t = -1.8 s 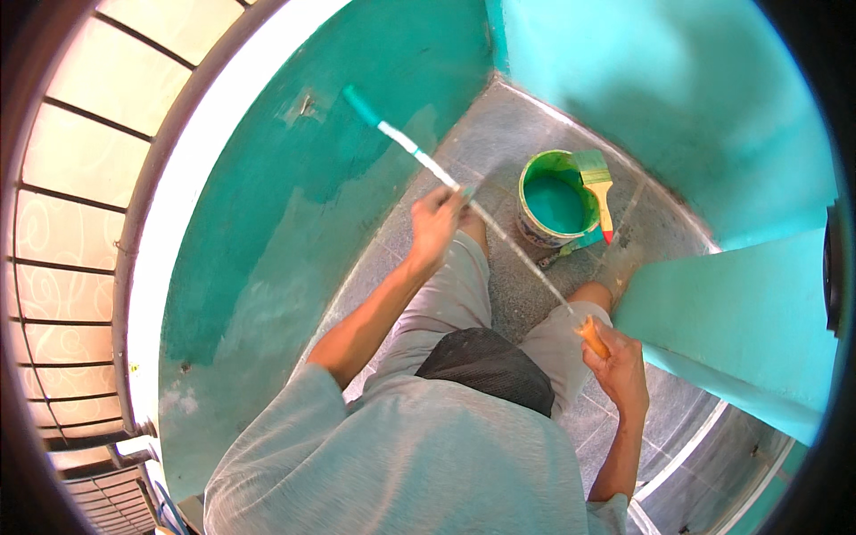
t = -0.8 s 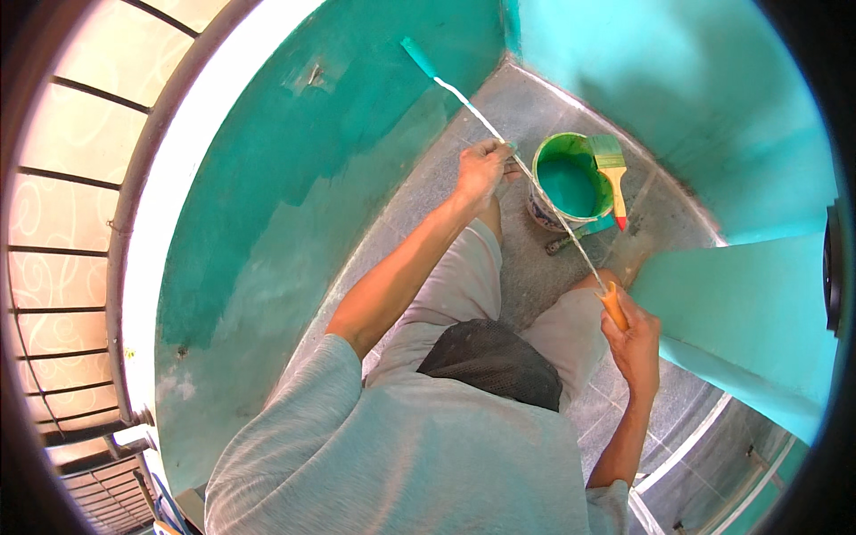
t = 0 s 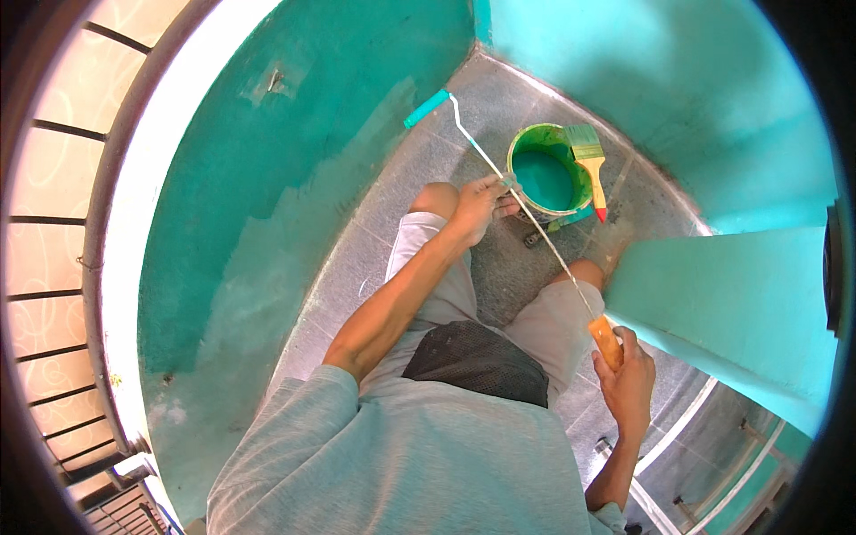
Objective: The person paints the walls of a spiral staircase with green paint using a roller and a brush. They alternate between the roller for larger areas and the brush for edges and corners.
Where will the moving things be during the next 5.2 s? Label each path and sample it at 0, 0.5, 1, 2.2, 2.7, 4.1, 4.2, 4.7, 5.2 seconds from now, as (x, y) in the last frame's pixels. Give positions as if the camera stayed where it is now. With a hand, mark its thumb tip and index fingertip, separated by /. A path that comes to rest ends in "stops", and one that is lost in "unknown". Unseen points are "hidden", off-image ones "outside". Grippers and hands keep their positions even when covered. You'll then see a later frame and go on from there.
long paint roller with orange handle: (524, 209) (496, 208) (510, 210) (482, 222) (518, 199) (302, 267) (289, 291) (385, 169) (338, 221)
left hand: (506, 179)/(516, 180) (473, 168)/(478, 163) (493, 176)/(502, 174) (428, 204)/(424, 195) (507, 184)/(517, 186) (285, 278)/(295, 274) (271, 299)/(280, 294) (365, 180)/(379, 177) (315, 229)/(330, 225)
right hand: (598, 356)/(616, 334) (566, 356)/(580, 321) (568, 356)/(580, 316) (508, 346)/(510, 329) (615, 359)/(626, 333) (468, 190)/(484, 155) (440, 213)/(455, 180) (585, 140)/(585, 115) (501, 154)/(514, 129)

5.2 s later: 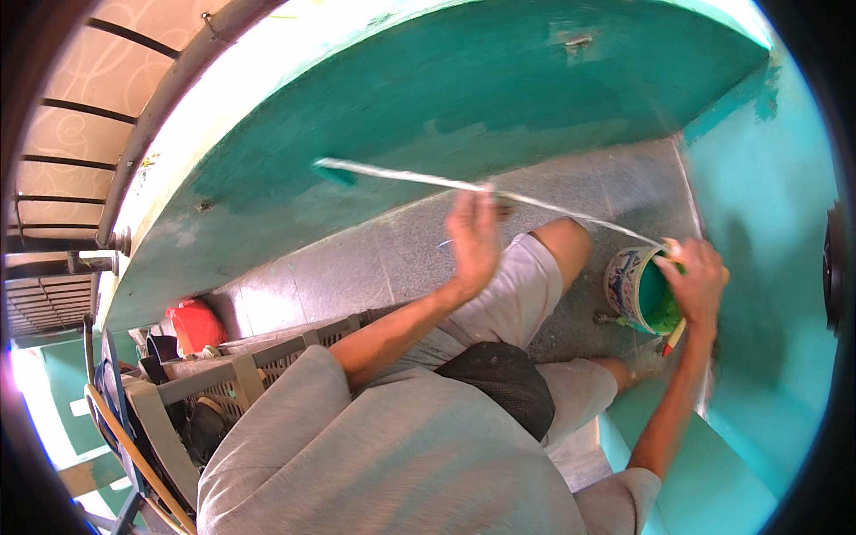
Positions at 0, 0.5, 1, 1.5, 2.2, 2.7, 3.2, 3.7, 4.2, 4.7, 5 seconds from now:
long paint roller with orange handle: (508, 195) (528, 189) (440, 208) (414, 225) (494, 214) (490, 211) (599, 201) (605, 197) (600, 205) (609, 205) (443, 225)
left hand: (490, 189)/(502, 195) (497, 185)/(514, 193) (410, 203)/(426, 210) (366, 218)/(383, 224) (469, 209)/(482, 216) (447, 204)/(458, 209) (585, 186)/(593, 199) (586, 186)/(594, 195) (571, 188)/(577, 201) (597, 193)/(600, 203) (391, 220)/(397, 221)
right hand: (661, 260)/(683, 251) (671, 244)/(693, 232) (587, 242)/(610, 231) (537, 244)/(560, 228) (630, 260)/(646, 247) (603, 244)/(623, 230) (705, 269)/(721, 261) (708, 272)/(724, 267) (690, 270)/(707, 261) (699, 283)/(715, 274) (549, 249)/(565, 232)

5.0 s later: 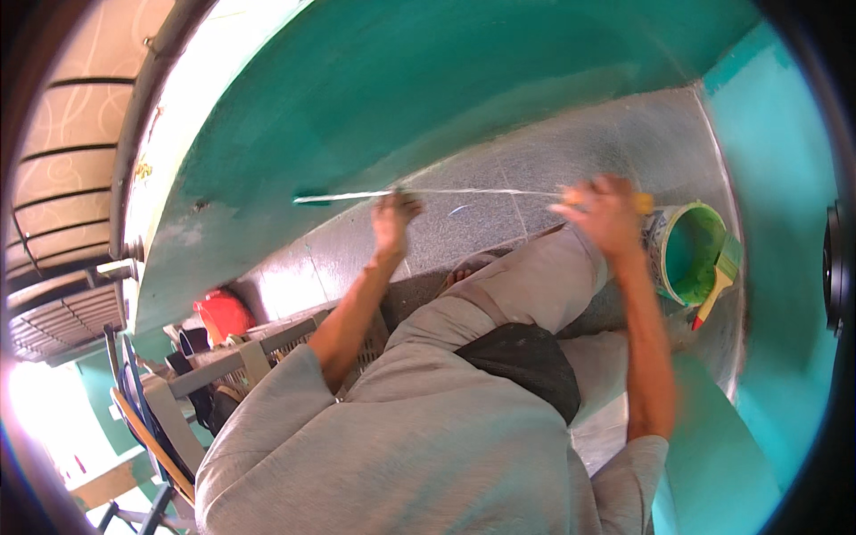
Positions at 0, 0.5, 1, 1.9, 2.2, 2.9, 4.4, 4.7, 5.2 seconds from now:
long paint roller with orange handle: (448, 191) (500, 187) (448, 203) (653, 249) (638, 259) (659, 211) (666, 74) (668, 77) (667, 82)
wide yellow paintbrush with red tip: (722, 280) (722, 280) (722, 280) (722, 280) (722, 280) (722, 280) (750, 273) (718, 277) (701, 262)
left hand: (396, 190)/(404, 190) (464, 180)/(475, 184) (399, 193)/(409, 199) (654, 220)/(647, 233) (644, 220)/(642, 227) (540, 139)/(547, 153) (659, 144)/(640, 162) (663, 139)/(642, 155) (667, 144)/(643, 159)
right hand: (564, 211)/(580, 192) (629, 234)/(635, 218) (566, 225)/(578, 208) (629, 420)/(653, 412) (590, 400)/(610, 384) (612, 308)/(629, 287) (730, 308)/(728, 308) (710, 301)/(714, 293) (695, 276)/(700, 265)

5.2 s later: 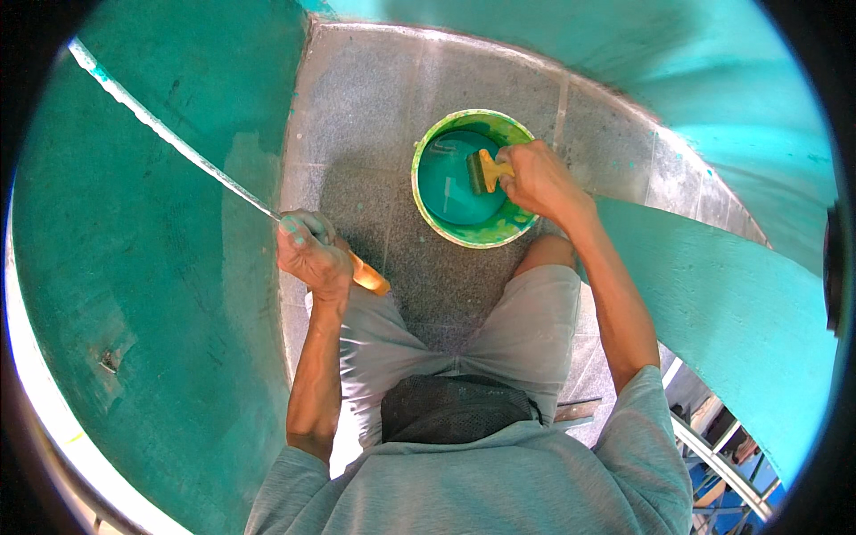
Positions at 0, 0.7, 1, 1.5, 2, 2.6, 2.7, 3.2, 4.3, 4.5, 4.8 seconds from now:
long paint roller with orange handle: (221, 177) (192, 173) (187, 163) (172, 168) (174, 180) (162, 206) (162, 208) (168, 197) (197, 162) (209, 159) (219, 155)
wide yellow paintbrush with red tip: (494, 170) (491, 134) (362, 17) outside (331, 11) (328, 28) (321, 26) outside outside outside outside
left hand: (289, 232)/(316, 234) (291, 234)/(312, 241) (294, 234)/(319, 237) (297, 236)/(319, 243) (300, 238)/(318, 245) (302, 245)/(316, 251) (299, 247)/(317, 251) (302, 246)/(322, 252) (313, 248)/(327, 255) stops
right hand: (508, 178)/(501, 158) (535, 179)/(535, 153) (392, 33)/(393, 14) outside (345, 13)/(349, 10) (339, 23)/(344, 17) (333, 23)/(338, 19) outside (318, 14)/outside outside outside

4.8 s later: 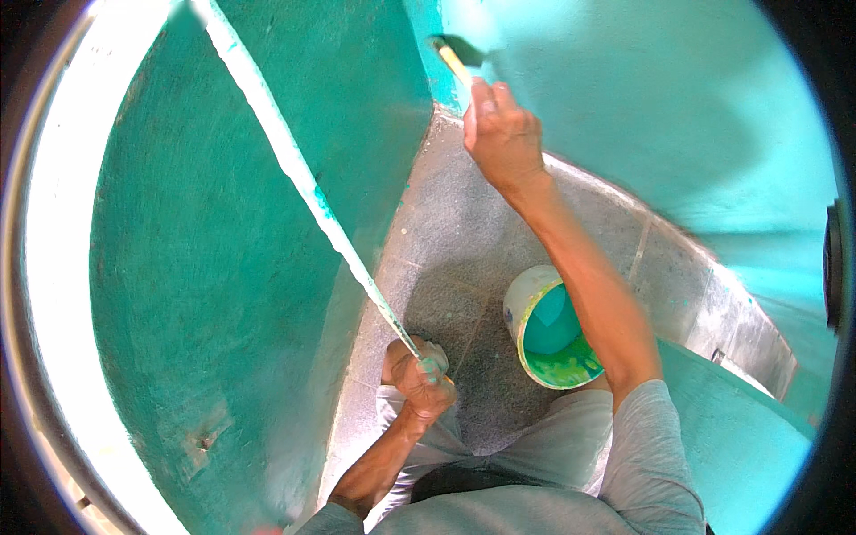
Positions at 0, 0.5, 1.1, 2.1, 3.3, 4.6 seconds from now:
long paint roller with orange handle: (341, 243) (329, 250) (368, 231) (338, 243) (266, 273) (361, 248)
wide yellow paintbrush with red tip: (455, 64) (444, 92) (426, 28) outside (499, 20) outside
left hand: (431, 368)/(433, 368) (425, 374)/(429, 366) (428, 366)/(435, 364) (430, 382)/(426, 366) (418, 415)/(418, 393) (418, 404)/(428, 397)
right hand: (470, 113)/(474, 89) (464, 120)/(467, 109) (445, 40)/(455, 34) (484, 15)/(459, 14) (531, 77)/(532, 47) (600, 39)/(585, 19)

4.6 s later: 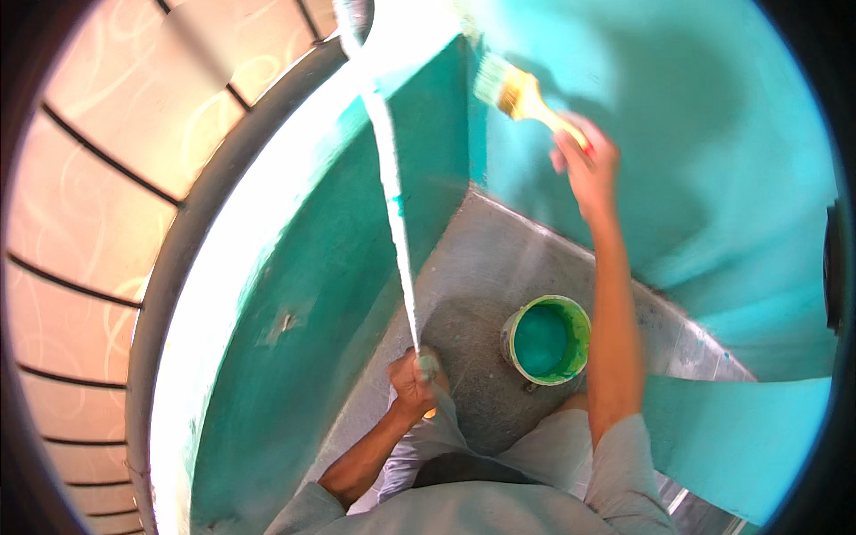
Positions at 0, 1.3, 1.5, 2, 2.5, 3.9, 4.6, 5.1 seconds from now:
long paint roller with orange handle: (403, 254) (397, 338) (393, 351) (394, 349) (413, 350) (615, 352) (647, 449) (628, 458)
wide yellow paintbrush with red tip: (526, 99) (593, 315) (590, 313) (589, 306) (585, 312) (584, 320) stops
left hand: (423, 366)/(429, 374) (374, 414)/(383, 407) (372, 425)/(381, 420) (372, 430)/(379, 431) (387, 429)/(391, 429) unknown
right hand: (563, 137)/(558, 123) (605, 346)/(602, 333) (602, 339)/(599, 330) (602, 330)/(596, 324) (604, 340)/(609, 339) (615, 488)/(625, 482) outside/(715, 523) (663, 521)/(681, 511)

